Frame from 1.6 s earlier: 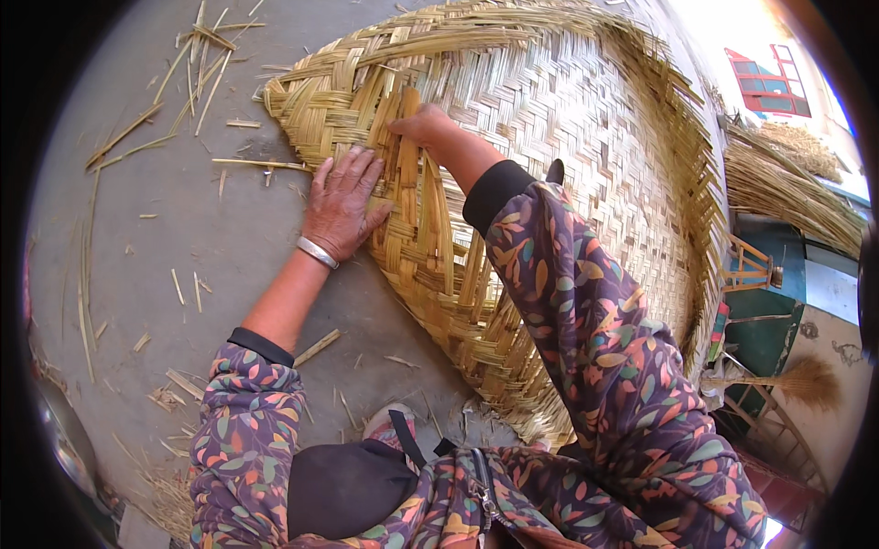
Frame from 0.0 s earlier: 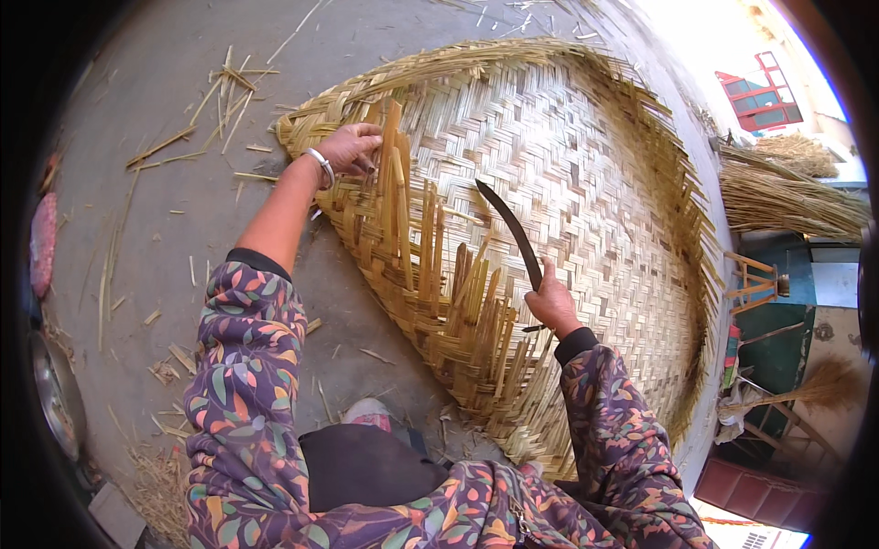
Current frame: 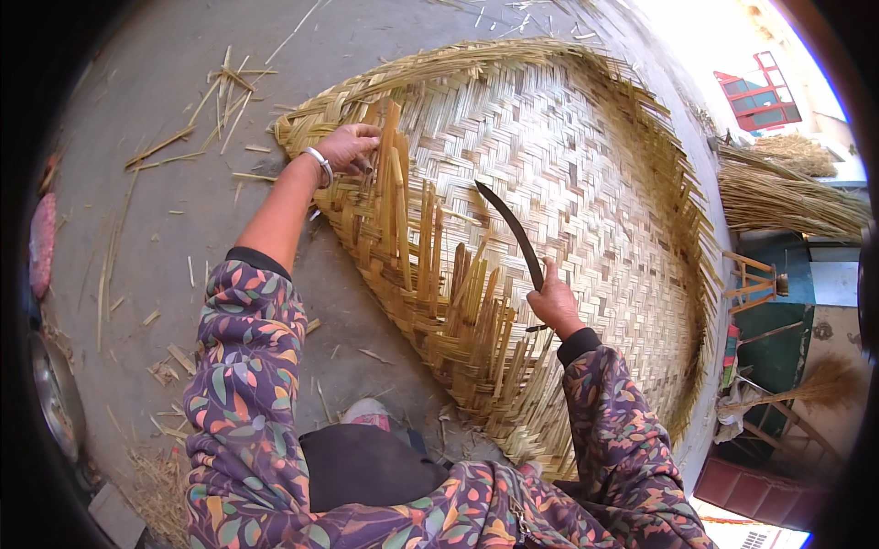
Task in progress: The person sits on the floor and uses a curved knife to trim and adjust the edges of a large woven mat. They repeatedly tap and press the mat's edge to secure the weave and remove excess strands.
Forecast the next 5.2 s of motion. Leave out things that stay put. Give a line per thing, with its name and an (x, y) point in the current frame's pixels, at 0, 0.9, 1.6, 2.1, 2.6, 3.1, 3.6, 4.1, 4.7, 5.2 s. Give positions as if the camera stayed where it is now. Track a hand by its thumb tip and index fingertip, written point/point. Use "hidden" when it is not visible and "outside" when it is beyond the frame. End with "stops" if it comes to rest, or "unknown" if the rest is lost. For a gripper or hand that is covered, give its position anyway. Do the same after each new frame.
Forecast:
curved metal knife: (523, 244) (369, 240) (407, 216) (401, 213) (390, 218) (392, 218) (407, 265) (406, 248) (410, 214) (399, 218)
left hand: (382, 140)/(384, 135) (386, 158)/(382, 166) (378, 154)/(372, 166) (383, 150)/(374, 165) (381, 164)/(372, 171) (379, 175)/(363, 178) (380, 170)/(368, 166) (392, 167)/(386, 174) (387, 152)/(380, 168) (390, 157)/(379, 172)
right hand: (534, 295)/(547, 259) (404, 307)/(403, 259) (412, 238)/(404, 231) (403, 243)/(408, 255) (386, 255)/(392, 250) (390, 256)/(395, 247) (431, 335)/(431, 302) (420, 308)/(420, 278) (407, 247)/(411, 251) (393, 262)/(400, 254)

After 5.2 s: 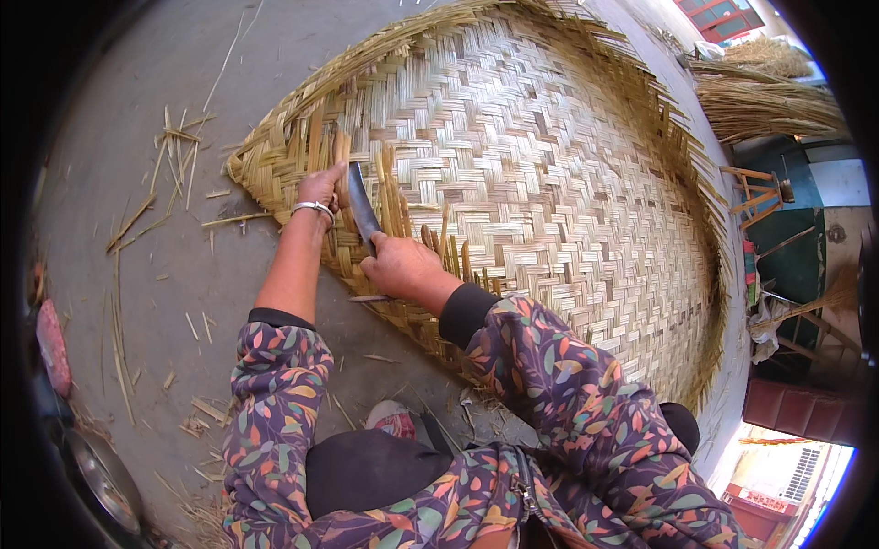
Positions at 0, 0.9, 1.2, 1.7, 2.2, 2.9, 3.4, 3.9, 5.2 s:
curved metal knife: (365, 220) (370, 215) (371, 214) (389, 242) (377, 310) (399, 241) (386, 239) (385, 240) (384, 275)
left hand: (346, 160)/(340, 177) (352, 171)/(340, 183) (362, 191)/(343, 197) (362, 193)/(331, 189) (363, 187)/(361, 188) (363, 202)/(356, 210) (361, 191)/(358, 200) (367, 198)/(346, 201) (378, 200)/(374, 205)
right hand: (373, 263)/(380, 252) (368, 253)/(379, 235) (372, 253)/(380, 234) (404, 288)/(412, 277) (453, 384)/(423, 340) (421, 279)/(418, 259) (394, 283)/(399, 268) (394, 282)/(398, 266) (426, 328)/(407, 295)

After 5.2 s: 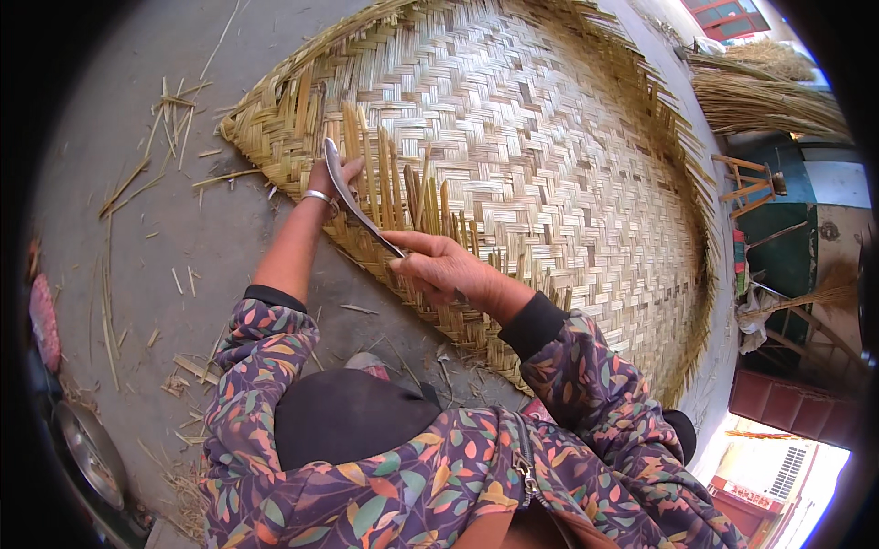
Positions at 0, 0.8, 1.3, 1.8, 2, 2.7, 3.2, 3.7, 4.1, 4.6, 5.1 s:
curved metal knife: (361, 217) (377, 193) (373, 193) (378, 193) (377, 192) (399, 252) (395, 215) (391, 217) (389, 205) (386, 201) (419, 264)
left hand: (363, 159)/(359, 165) (355, 139)/(351, 157) (351, 152)/(343, 160) (359, 151)/(349, 168) (358, 170)/(331, 180) (370, 167)/(367, 173) (365, 180)/(362, 185) (369, 166)/(366, 175) (363, 173)/(358, 180) (375, 182)/(354, 192) (369, 181)/(353, 183)
right hand: (399, 266)/(383, 239) (382, 232)/(387, 222) (378, 231)/(382, 221) (383, 231)/(385, 222) (382, 231)/(385, 222) (459, 323)/(434, 288) (410, 252)/(408, 230) (396, 257)/(400, 244) (392, 243)/(396, 231) (387, 243)/(392, 224) (463, 326)/(452, 297)

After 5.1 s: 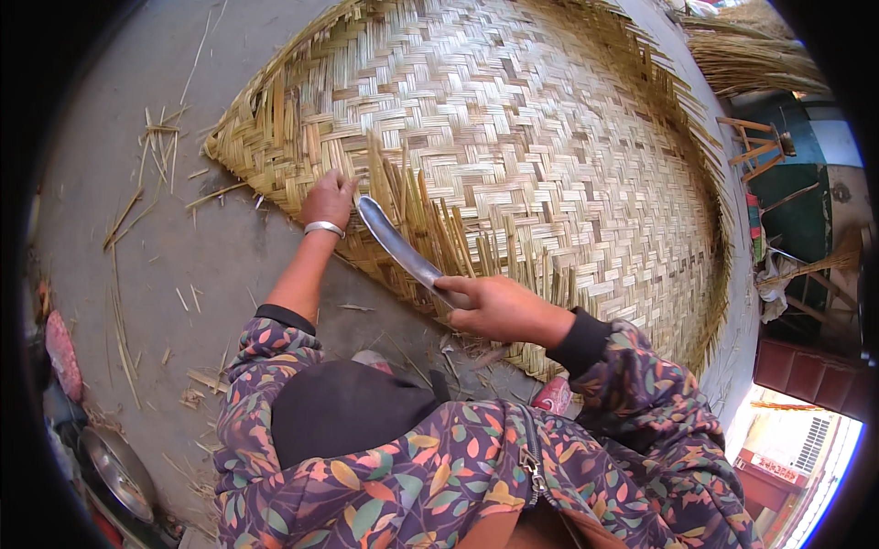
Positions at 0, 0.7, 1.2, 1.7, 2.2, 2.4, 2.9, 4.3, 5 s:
curved metal knife: (407, 257) (401, 220) (394, 213) (388, 210) (386, 207) (387, 209) (421, 258) (412, 231) (399, 221)
left hand: (356, 178)/(341, 182) (365, 182)/(361, 196) (363, 176)/(362, 188) (358, 167)/(357, 183) (359, 178)/(352, 188) (367, 174)/(358, 185) (370, 196)/(342, 201) (371, 187)/(370, 197) (368, 180)/(365, 193)
right hand: (457, 317)/(445, 288) (426, 257)/(415, 238) (413, 249)/(413, 238) (401, 252)/(405, 242) (398, 249)/(401, 240) (398, 249)/(402, 239) (452, 313)/(453, 297) (434, 273)/(430, 252) (415, 267)/(415, 248)

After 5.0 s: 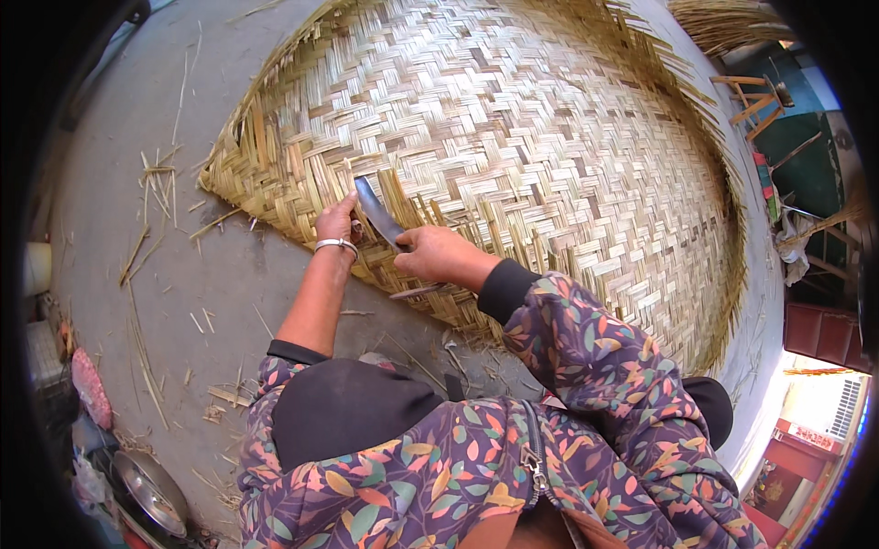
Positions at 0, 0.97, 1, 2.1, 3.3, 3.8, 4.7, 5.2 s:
curved metal knife: (383, 224) (423, 263) (424, 264) (424, 237) (405, 229) (403, 227) (404, 228) (452, 273)
left hand: (354, 188)/(352, 201) (368, 205)/(347, 214) (365, 204)/(347, 214) (389, 207)/(382, 207) (372, 192)/(376, 208) (378, 206)/(374, 217) (384, 209)/(363, 222) (391, 222)/(364, 225)
right hand: (402, 266)/(404, 248) (465, 314)/(457, 287) (474, 316)/(461, 286) (473, 295)/(449, 260) (424, 269)/(421, 247) (425, 270)/(420, 247) (425, 272)/(420, 247) (500, 330)/(492, 302)

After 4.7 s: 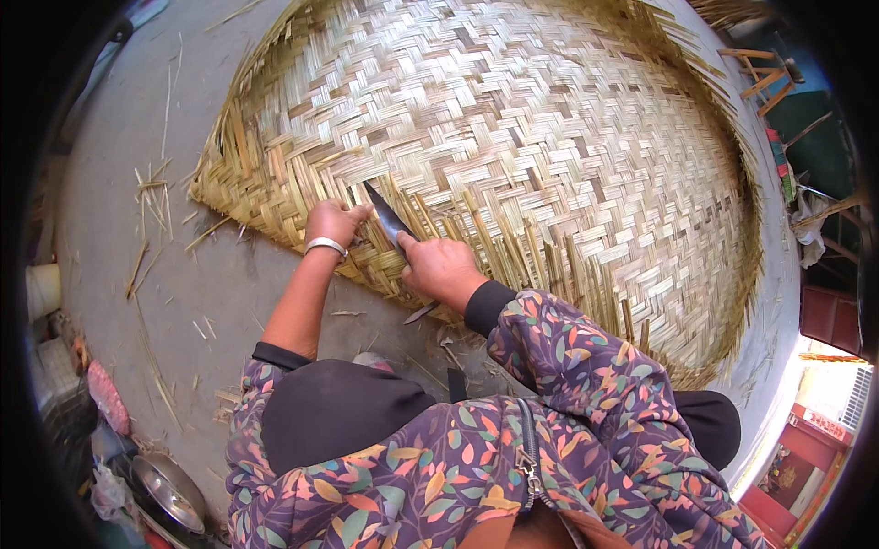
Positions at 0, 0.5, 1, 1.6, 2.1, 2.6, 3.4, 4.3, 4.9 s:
curved metal knife: (391, 224) (440, 271) (394, 327) (421, 245) (412, 237) (409, 235) (414, 305) (424, 240) (437, 250)
left hand: (372, 205)/(353, 218) (381, 217)/(354, 222) (393, 212)/(397, 211) (384, 218)/(380, 228) (380, 208)/(375, 221) (389, 215)/(382, 227) (406, 223)/(408, 222) (400, 223)/(397, 231) (410, 232)/(381, 240)
right hand: (416, 269)/(410, 242) (492, 330)/(485, 299) (490, 375)/(444, 342) (457, 285)/(445, 263) (433, 283)/(433, 262) (429, 279)/(429, 258) (497, 355)/(456, 325) (442, 285)/(440, 261) (472, 304)/(469, 283)

